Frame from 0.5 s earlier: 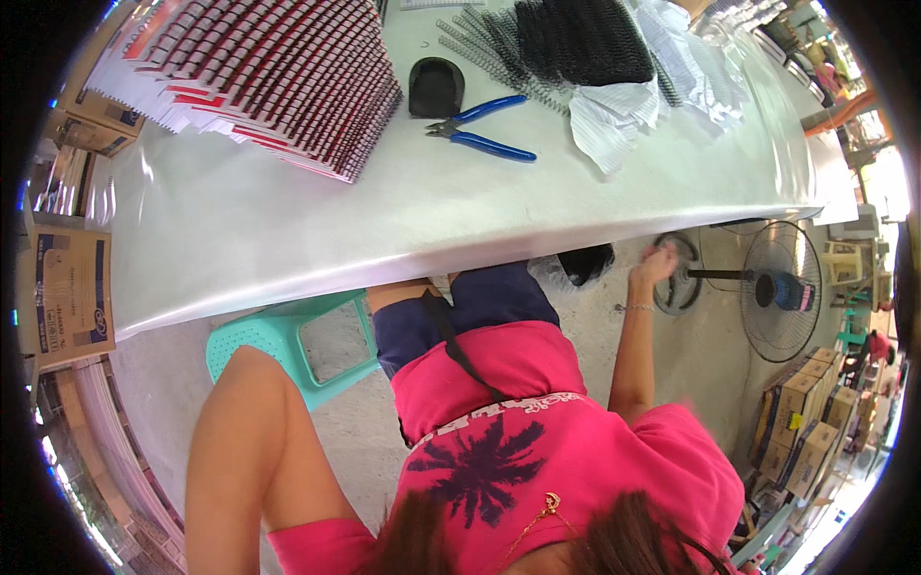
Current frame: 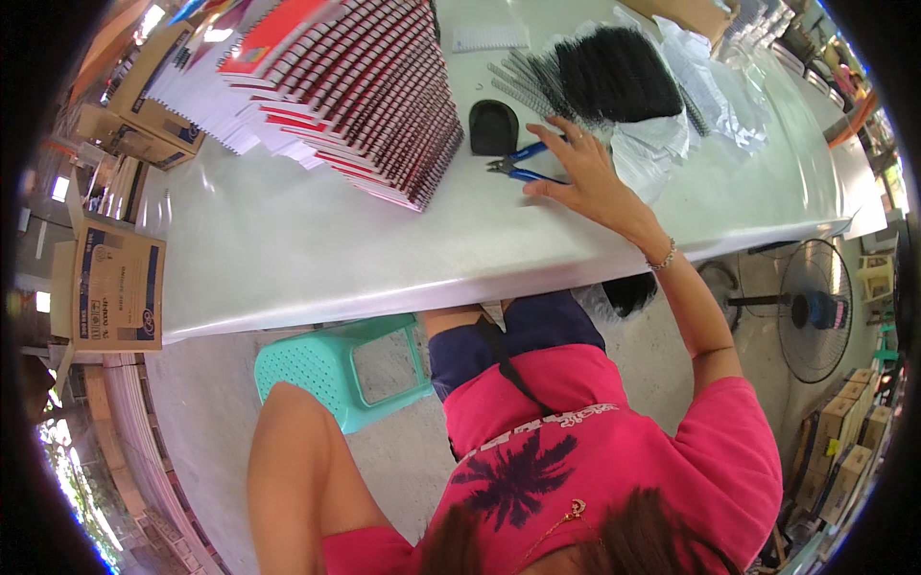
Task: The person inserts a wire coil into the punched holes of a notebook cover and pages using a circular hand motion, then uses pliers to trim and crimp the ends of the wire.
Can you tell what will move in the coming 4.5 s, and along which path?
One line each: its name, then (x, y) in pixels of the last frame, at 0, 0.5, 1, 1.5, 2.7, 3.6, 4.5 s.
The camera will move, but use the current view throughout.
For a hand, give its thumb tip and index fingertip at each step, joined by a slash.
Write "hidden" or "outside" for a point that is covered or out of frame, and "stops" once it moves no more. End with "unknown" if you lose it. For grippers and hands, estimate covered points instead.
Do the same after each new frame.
blue-handled cutting pliers: (524, 165) (559, 112) (394, 96) (389, 105) (397, 115) (414, 115) (425, 138)
right hand: (534, 184)/(539, 131) (554, 128)/(554, 103) (367, 143)/(390, 44) (350, 147)/(381, 64) (360, 155)/(391, 88) (371, 146)/(399, 91) (387, 155)/(392, 161)

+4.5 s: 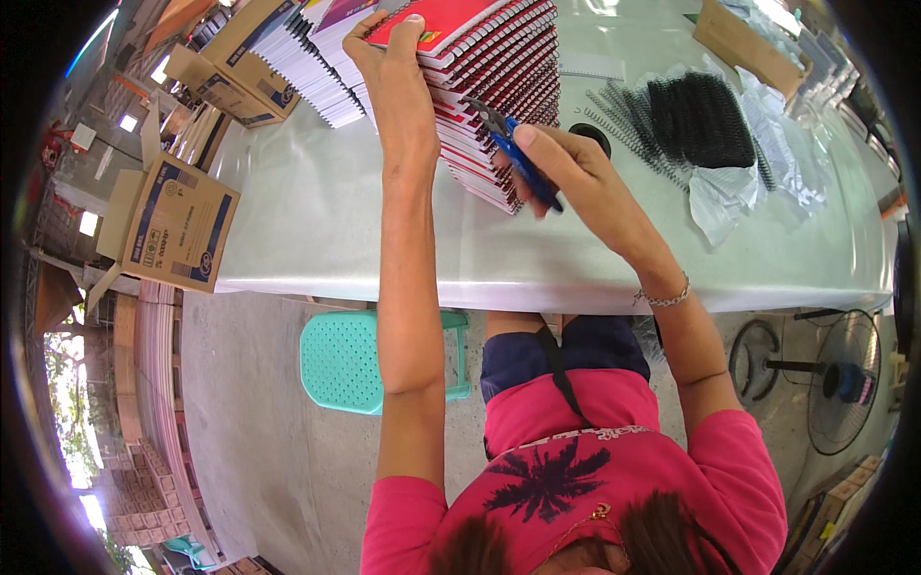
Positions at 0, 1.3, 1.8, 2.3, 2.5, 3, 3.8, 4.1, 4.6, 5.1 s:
blue-handled cutting pliers: (515, 149) (523, 143) (537, 148) (519, 154) (540, 152) (516, 176) (519, 184) (536, 168) (539, 169) (525, 194)
right hand: (510, 153)/(507, 160) (515, 167)/(541, 119) (524, 176)/(551, 123) (510, 183)/(517, 162) (525, 178)/(554, 126) (513, 191)/(512, 177) (520, 178)/(511, 193) (524, 192)/(546, 147) (526, 189)/(542, 153) (528, 199)/(516, 207)

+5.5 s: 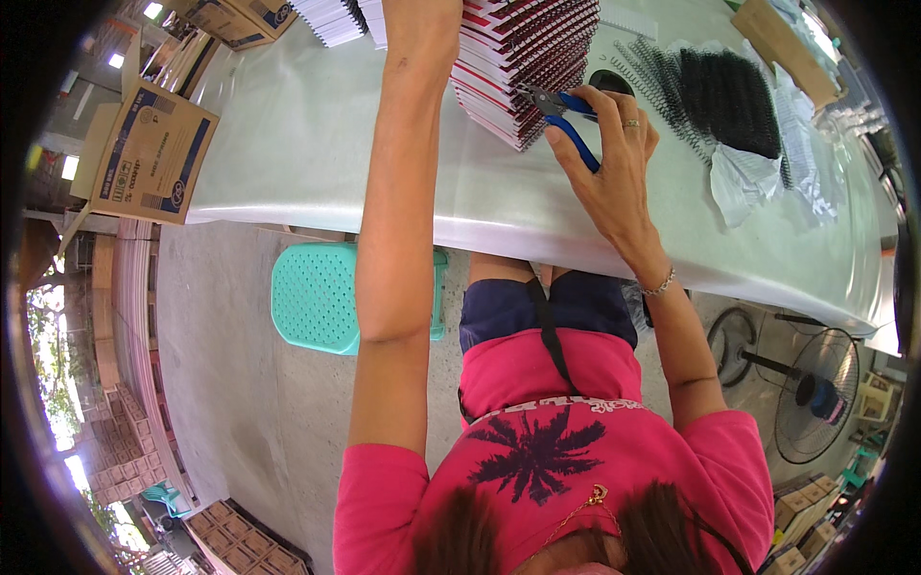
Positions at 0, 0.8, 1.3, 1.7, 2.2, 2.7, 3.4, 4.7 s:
blue-handled cutting pliers: (560, 115) (555, 117) (565, 122) (548, 123) (551, 138) (562, 126) (557, 130) (549, 132)
right hand: (545, 139)/(575, 93) (543, 136)/(569, 97) (550, 142)/(576, 106) (543, 135)/(543, 131) (558, 127)/(541, 136) (548, 149)/(572, 109) (542, 152)/(570, 110) (533, 152)/(558, 116)

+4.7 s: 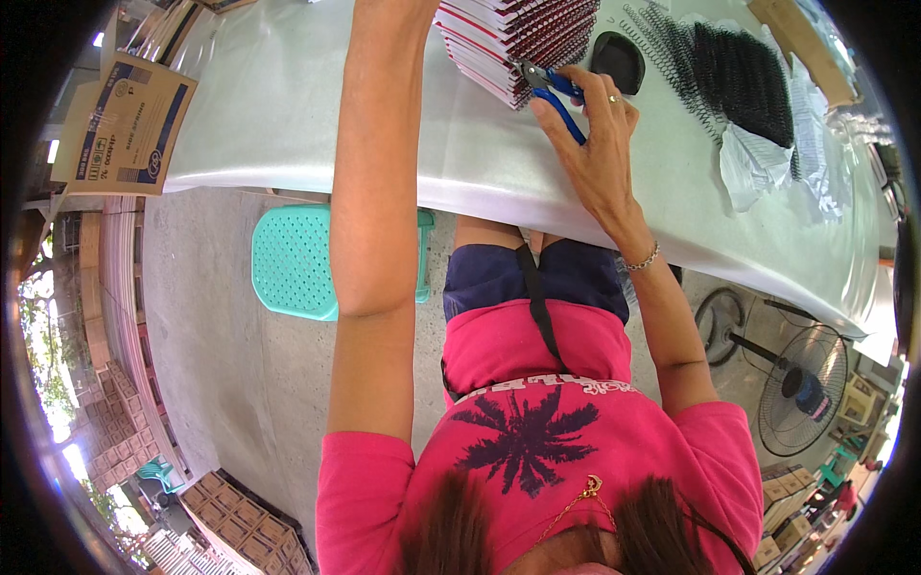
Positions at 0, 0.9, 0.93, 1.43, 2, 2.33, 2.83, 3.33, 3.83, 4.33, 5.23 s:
blue-handled cutting pliers: (548, 91) (554, 92) (555, 92) (562, 96) (551, 100) (554, 99) (574, 100) (559, 101) (550, 99) (551, 110) (551, 116)
right hand: (529, 111)/(558, 74) (537, 113)/(565, 79) (537, 112)/(559, 84) (546, 116)/(574, 79) (537, 120)/(566, 78) (536, 120)/(557, 96) (554, 118)/(574, 94) (547, 124)/(571, 90) (553, 116)/(557, 116) (541, 129)/(565, 94) (542, 133)/(566, 101)

